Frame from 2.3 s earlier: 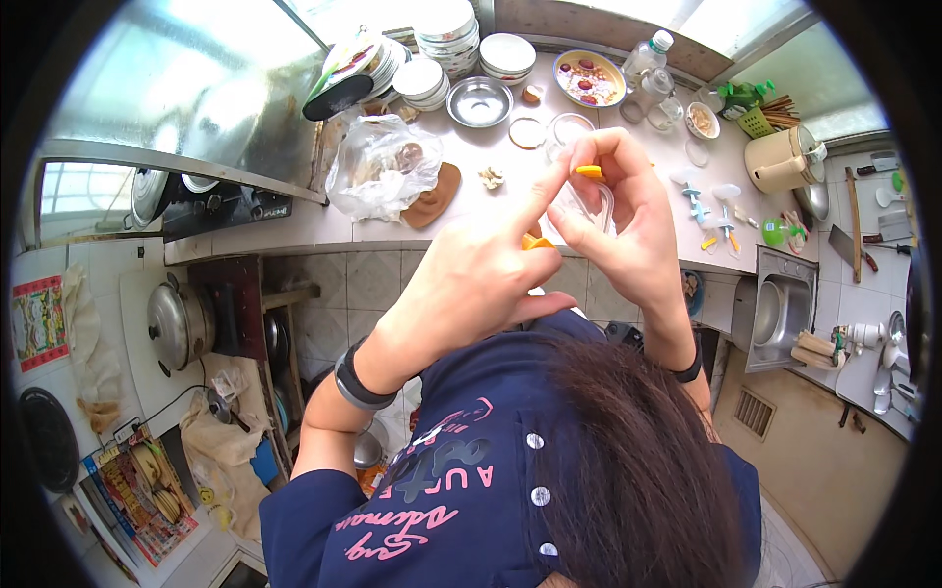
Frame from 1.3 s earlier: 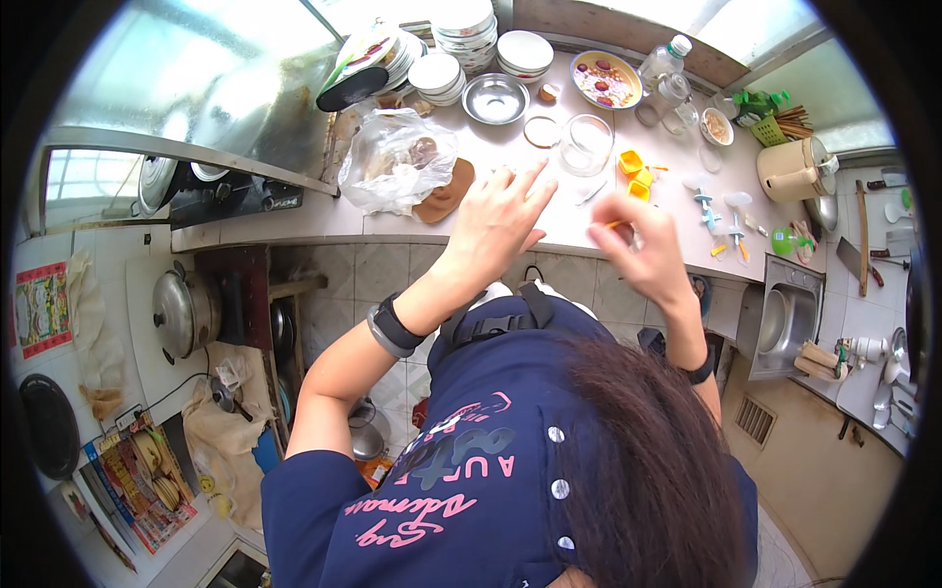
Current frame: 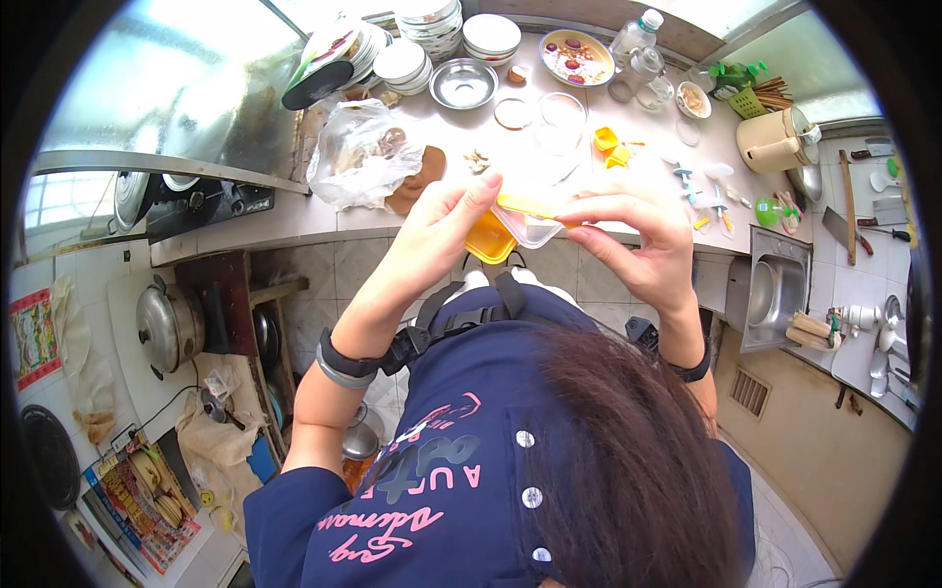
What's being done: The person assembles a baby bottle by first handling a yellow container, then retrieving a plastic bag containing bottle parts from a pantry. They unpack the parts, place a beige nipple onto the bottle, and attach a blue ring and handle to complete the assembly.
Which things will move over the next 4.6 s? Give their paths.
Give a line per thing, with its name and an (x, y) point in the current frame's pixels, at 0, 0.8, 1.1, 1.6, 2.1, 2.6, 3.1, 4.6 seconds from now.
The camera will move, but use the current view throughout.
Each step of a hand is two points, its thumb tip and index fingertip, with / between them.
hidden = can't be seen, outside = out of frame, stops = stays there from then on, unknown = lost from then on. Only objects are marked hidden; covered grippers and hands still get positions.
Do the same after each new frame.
small yellow square container: (489, 240) (494, 251) (501, 245) (496, 235) (488, 230) (511, 228) (533, 231) (541, 221)
clear lid with yellow clip-on spoon: (530, 220) (553, 228) (559, 224) (547, 221) (530, 208) (555, 217) (574, 226) (581, 216)
left hand: (490, 173)/(521, 208) (525, 212)/(531, 241) (540, 224)/(541, 240) (542, 226)/(531, 239) (511, 187)/(516, 217) (543, 198)/(541, 218) (567, 207)/(566, 222) (575, 199)/(575, 209)
right hand: (573, 229)/(566, 205) (595, 221)/(590, 201) (588, 210)/(588, 183) (568, 212)/(566, 203) (639, 284)/(643, 260) (697, 284)/(704, 279) (727, 307)/(738, 315) (787, 330)/(797, 291)

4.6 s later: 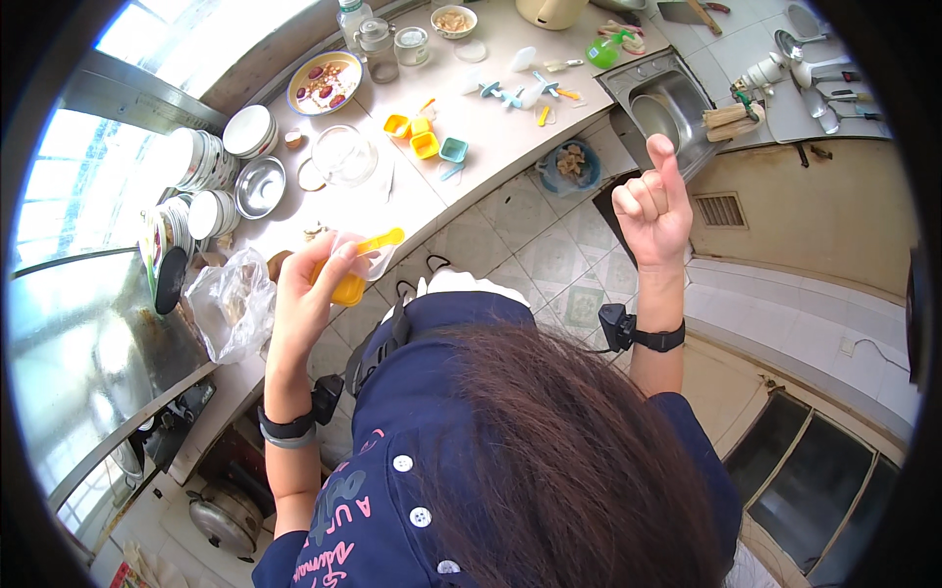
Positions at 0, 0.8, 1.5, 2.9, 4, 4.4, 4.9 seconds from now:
small yellow square container: (343, 287) (339, 289) (332, 267) (302, 303) (291, 281) (296, 324) (292, 336)
clear lid with yellow clip-on spoon: (372, 251) (368, 256) (365, 209) (323, 300) (307, 296) (325, 356) (322, 367)
left hand: (350, 248)/(367, 248) (347, 250)/(363, 260) (285, 265)/(316, 198) (295, 311)/(297, 248) (313, 302)/(282, 240) (344, 384)/(271, 275) (346, 393)/(263, 284)
right hand: (666, 168)/(648, 118) (624, 162)/(618, 134) (371, 197)/(352, 171) (331, 296)/(330, 273) (334, 290)/(287, 264) (345, 324)/(321, 298) (344, 338)/(330, 315)

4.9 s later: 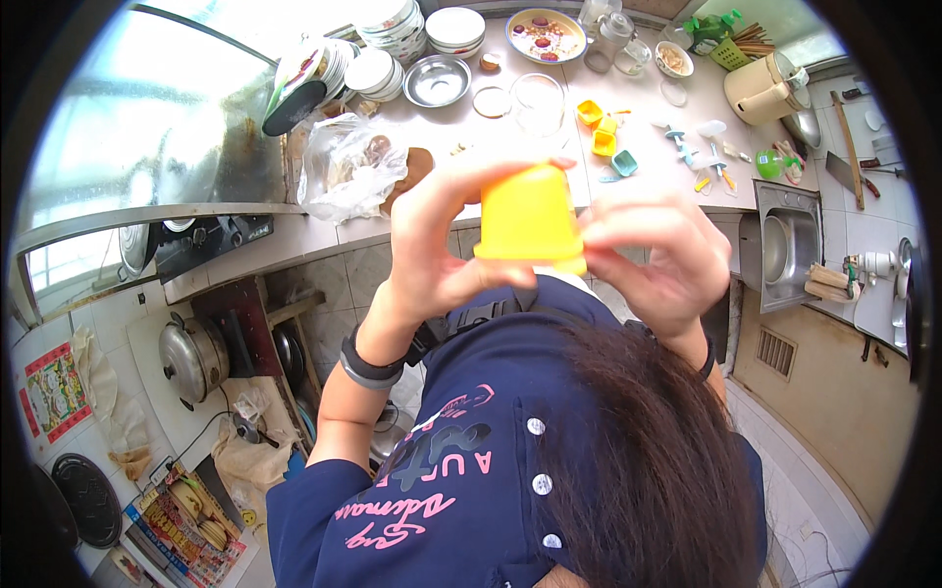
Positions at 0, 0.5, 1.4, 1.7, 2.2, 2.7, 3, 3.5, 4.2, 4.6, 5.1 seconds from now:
small yellow square container: (528, 216) (516, 187) (541, 199) (522, 188) (515, 193) (509, 204) (511, 205) (513, 219) (511, 237) (541, 260) (548, 302)
clear lid with yellow clip-on spoon: (536, 265) (525, 182) (557, 225) (530, 187) (518, 227) (511, 254) (523, 262) (529, 294) (543, 296) (546, 283) (589, 292)
left hand: (547, 302)/(526, 151) (504, 161)/(523, 148) (562, 235)/(577, 170) (517, 183)/(538, 124) (545, 260)/(532, 131) (533, 275)/(548, 222) (545, 261)/(567, 227) (556, 328)/(584, 272) (536, 308)/(571, 271) (578, 305)/(598, 229) (576, 343)/(588, 256)
right hand: (566, 253)/(591, 225) (552, 186)/(562, 201) (570, 224)/(570, 198) (546, 195)/(550, 174) (543, 234)/(550, 146) (537, 273)/(559, 164) (545, 251)/(559, 135) (518, 329)/(547, 131) (505, 325)/(523, 162) (551, 350)/(578, 156) (578, 342)/(563, 207)

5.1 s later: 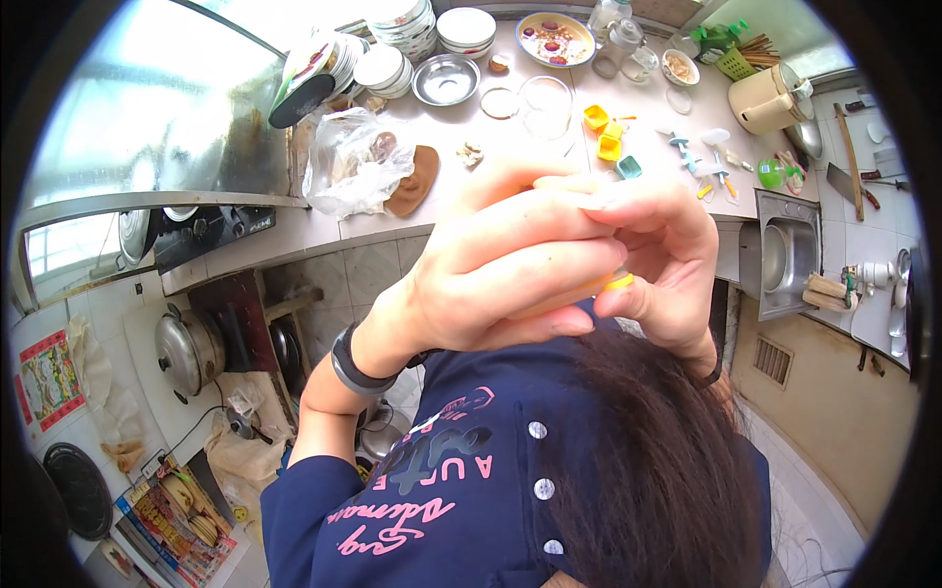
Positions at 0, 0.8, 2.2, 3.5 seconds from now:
small yellow square container: (567, 294) (546, 210) (527, 232) (520, 195)
clear lid with yellow clip-on spoon: (606, 285) (568, 200) (573, 213) (527, 223)
left hand: (591, 337)/(607, 250) (587, 252)/(562, 149) (464, 228)/(546, 159) (506, 244)/(552, 130)
right hand: (596, 334)/(584, 201) (568, 193)/(555, 134) (595, 277)/(595, 132) (563, 271)/(592, 184)

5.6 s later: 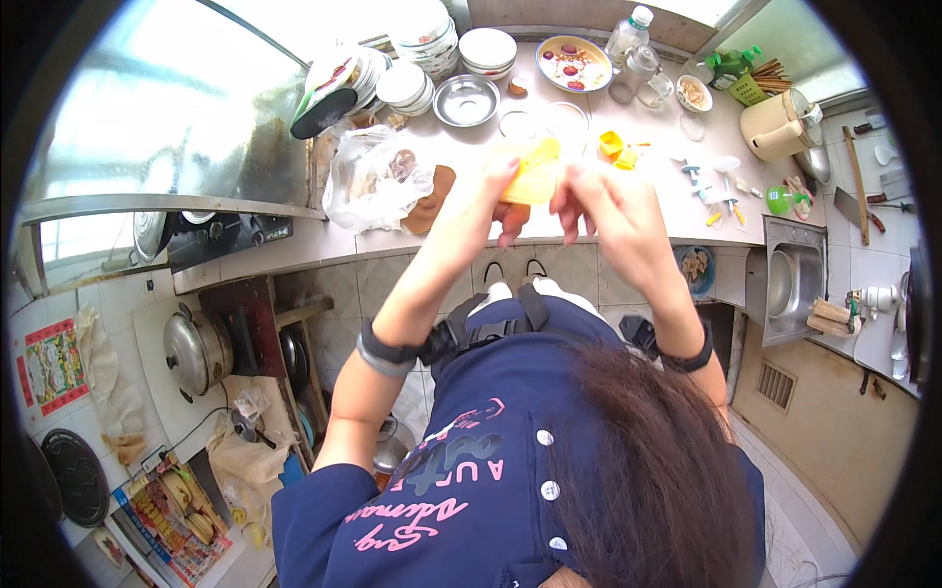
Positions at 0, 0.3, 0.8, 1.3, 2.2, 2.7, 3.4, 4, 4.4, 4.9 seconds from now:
small yellow square container: (530, 176) (531, 199) (514, 200) (525, 187) (639, 295) hidden hidden hidden hidden hidden
clear lid with yellow clip-on spoon: (534, 168) (535, 194) (516, 187) (526, 183) (640, 295) hidden hidden hidden hidden hidden
left hand: (510, 155)/(542, 175) (509, 180)/(527, 205) (493, 181)/(528, 218) (490, 207)/(498, 220) (747, 351)/(759, 348) (761, 552)/(770, 544) (782, 573)/(776, 572) (776, 562)/(776, 559) (765, 562)/(775, 568) (747, 533)/(765, 536)
right hand: (564, 171)/(558, 194) (536, 195)/(543, 198) (544, 194)/(537, 203) (533, 205)/(542, 201) (732, 414)/(756, 393) (736, 552)/(748, 548) (758, 576)/(764, 575) (755, 574)/(760, 575) (760, 572)/(767, 560) (705, 547)/(699, 537)

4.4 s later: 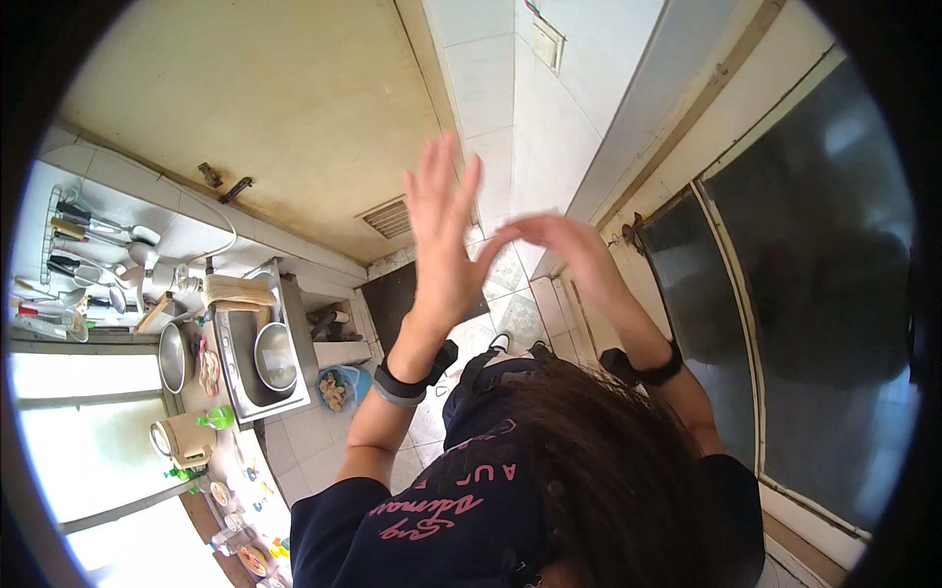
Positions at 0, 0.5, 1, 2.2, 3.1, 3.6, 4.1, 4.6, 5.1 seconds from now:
cream door with dark glass panes: (780, 294) (780, 294) (774, 316) (815, 322) (868, 300) (792, 245) (794, 170) (788, 117) (788, 117)
left hand: (511, 235)/(506, 183) (513, 257)/(502, 205) (519, 296)/(541, 247) (574, 283)/(563, 286) (661, 146)/(657, 157) (675, 105)/(670, 119) (749, 107)/(743, 118) (788, 122)/(783, 130) (818, 131)/(812, 136)
right hand: (541, 234)/(501, 235) (614, 251)/(606, 258) (632, 242)/(624, 247) (673, 244)/(666, 235) (696, 220)/(708, 231) (673, 271)/(676, 285) (662, 260)/(659, 270) (707, 229)/(705, 234) (806, 208)/(804, 211)

